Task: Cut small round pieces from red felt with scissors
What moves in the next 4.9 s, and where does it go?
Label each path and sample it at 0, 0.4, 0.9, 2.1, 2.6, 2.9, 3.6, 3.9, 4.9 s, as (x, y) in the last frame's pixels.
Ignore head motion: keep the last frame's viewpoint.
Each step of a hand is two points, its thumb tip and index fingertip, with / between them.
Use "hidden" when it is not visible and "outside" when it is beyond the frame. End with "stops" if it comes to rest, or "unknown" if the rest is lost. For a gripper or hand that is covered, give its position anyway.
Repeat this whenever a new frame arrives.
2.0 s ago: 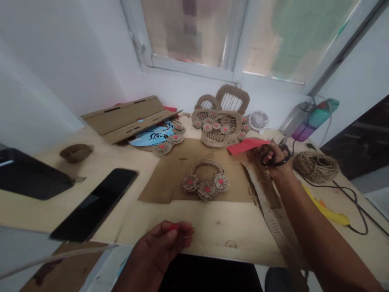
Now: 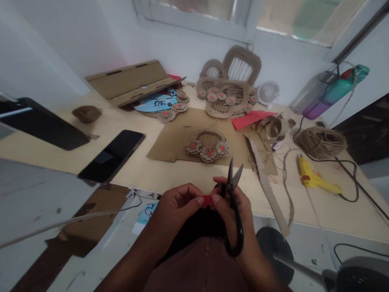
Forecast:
black scissors: (232, 203) (232, 200) (226, 205) (230, 201) (220, 220) (218, 224) (216, 226) (215, 229) (214, 235)
small red felt piece: (207, 200) (208, 194) (209, 193) (207, 194) (200, 184) (203, 189) (206, 194) (204, 196) (199, 202)
left hand: (210, 197)/(205, 204) (213, 200)/(208, 197) (210, 191)/(206, 195) (212, 194)/(207, 197) (201, 183)/(193, 183) (204, 189)/(199, 190) (207, 193)/(204, 197) (206, 195)/(202, 199) (203, 198)/(198, 202)
right hand: (212, 195)/(213, 182) (213, 190)/(217, 178) (207, 195)/(212, 183) (210, 191)/(215, 179) (202, 215)/(200, 201) (200, 217)/(196, 211) (201, 215)/(189, 212) (201, 216)/(187, 212) (195, 230)/(189, 225)

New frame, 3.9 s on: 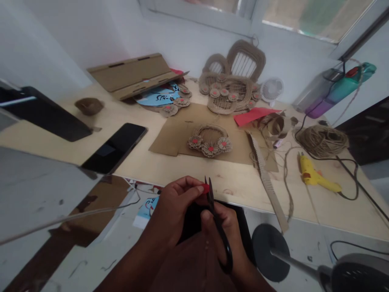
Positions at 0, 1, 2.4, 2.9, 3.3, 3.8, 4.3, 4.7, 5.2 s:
black scissors: (216, 221) (214, 227) (213, 230) (212, 231) (211, 231) (214, 231) (217, 228) (216, 232) (209, 229)
small red felt piece: (205, 189) (201, 194) (198, 191) (197, 192) (195, 193) (193, 193) (189, 196) (188, 201) (192, 207)
left hand: (207, 188)/(204, 191) (205, 190)/(200, 194) (201, 191)/(195, 195) (200, 190)/(195, 195) (199, 190)/(195, 195) (196, 191)/(191, 194) (195, 199)/(192, 198) (195, 203)/(193, 203) (197, 209)/(195, 206)
right hand: (202, 208)/(189, 204) (196, 221)/(190, 217) (196, 224)/(190, 223) (194, 227)/(189, 228) (194, 228)/(190, 228) (196, 226)/(190, 229) (200, 224)/(197, 220) (200, 234)/(197, 220) (201, 230)/(202, 209)

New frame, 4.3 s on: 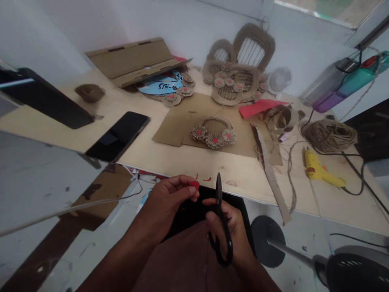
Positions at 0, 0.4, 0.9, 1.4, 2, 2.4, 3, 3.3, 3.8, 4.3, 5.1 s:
black scissors: (221, 217) (220, 220) (212, 217) (216, 216) (218, 215) (219, 214) (229, 198) (230, 196) (230, 196) (229, 196) (222, 218)
small red felt piece: (194, 186) (193, 191) (196, 196) (200, 198) (199, 196) (199, 197) (208, 207) (209, 206) (210, 205) (207, 196) (200, 181)
left hand: (200, 189)/(197, 187) (200, 192)/(197, 192) (201, 198)/(200, 196) (204, 203)/(202, 202) (203, 201)/(203, 200) (204, 199)/(204, 200) (212, 211)/(208, 194) (213, 209)/(211, 190) (211, 200)/(211, 186) (212, 201)/(206, 201) (204, 181)/(197, 179)
right hand: (204, 213)/(200, 209) (205, 222)/(201, 209) (204, 218)/(205, 198) (211, 214)/(213, 193) (217, 212)/(216, 195) (215, 212)/(211, 199) (211, 199)/(210, 185) (209, 202)/(209, 185) (211, 196)/(214, 181) (212, 192)/(217, 177) (204, 219)/(205, 199)

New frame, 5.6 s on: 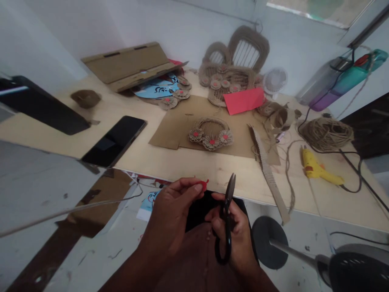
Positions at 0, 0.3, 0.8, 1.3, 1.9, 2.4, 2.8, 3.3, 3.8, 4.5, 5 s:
black scissors: (226, 216) (221, 222) (218, 223) (217, 222) (221, 219) (236, 210) (231, 203) (232, 201) (232, 203) (223, 225) (221, 225)
small red felt piece: (202, 186) (202, 187) (206, 186) (206, 186) (206, 186) (211, 203) (212, 210) (211, 203) (208, 196) (209, 188) (212, 190)
left hand: (204, 186)/(200, 185) (206, 186)/(198, 182) (210, 185)/(200, 182) (210, 185)/(202, 182) (210, 185)/(201, 179) (214, 202)/(210, 179) (214, 212)/(219, 180) (212, 197)/(211, 178) (212, 196)/(208, 203) (211, 188)/(211, 192) (215, 191)/(213, 197)
right hand: (210, 217)/(212, 197) (210, 222)/(203, 203) (206, 217)/(194, 203) (203, 217)/(197, 198) (206, 214)/(199, 206) (221, 202)/(216, 197) (214, 207)/(215, 185) (214, 200)/(220, 185) (215, 198)/(219, 184) (210, 222)/(201, 197) (210, 220)/(197, 201)

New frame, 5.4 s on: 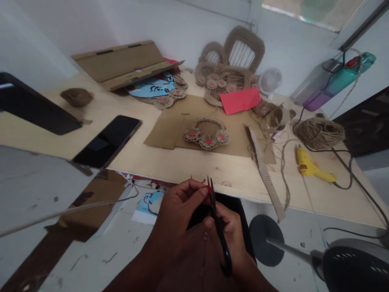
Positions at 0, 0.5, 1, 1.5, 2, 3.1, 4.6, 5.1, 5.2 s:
small red felt piece: (208, 190) (207, 190) (204, 188) (203, 188) (204, 187) (201, 186) (199, 183) stops
left hand: (211, 190)/(208, 196) (209, 190)/(206, 195) (208, 188)/(205, 193) (208, 186)/(204, 192) (207, 186)/(204, 191) (202, 184)/(199, 191) (200, 181)/(198, 187) stops
right hand: (206, 218)/(193, 202) (202, 218)/(191, 209) (199, 221)/(191, 211) (198, 221)/(192, 213) (200, 220)/(192, 213) (198, 223)/(191, 218) (196, 225)/(190, 221) stops

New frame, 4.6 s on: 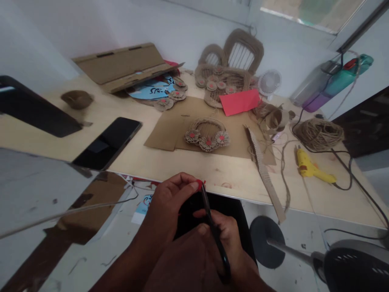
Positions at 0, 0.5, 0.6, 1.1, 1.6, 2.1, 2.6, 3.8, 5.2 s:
black scissors: (213, 229) (212, 228) (212, 228) (210, 231) (211, 231) (214, 227) (215, 226) (214, 226) (224, 219)
small red felt piece: (199, 185) (198, 185) (198, 184) (196, 185) (199, 187) (203, 191) (202, 193) (200, 191) (197, 202)
left hand: (200, 183)/(198, 189) (201, 184)/(197, 190) (200, 183)/(196, 189) (200, 184)/(197, 191) (202, 186)/(200, 194) (206, 192)/(203, 198) (206, 195)/(202, 198) (203, 191)/(198, 198) (200, 200)/(196, 205)
right hand: (196, 227)/(190, 223) (196, 226)/(190, 223) (196, 226)/(190, 224) (193, 230)/(187, 222) (200, 230)/(187, 214) (202, 225)/(188, 213) (205, 222)/(188, 217) (198, 223)/(189, 224) (203, 215)/(200, 210)

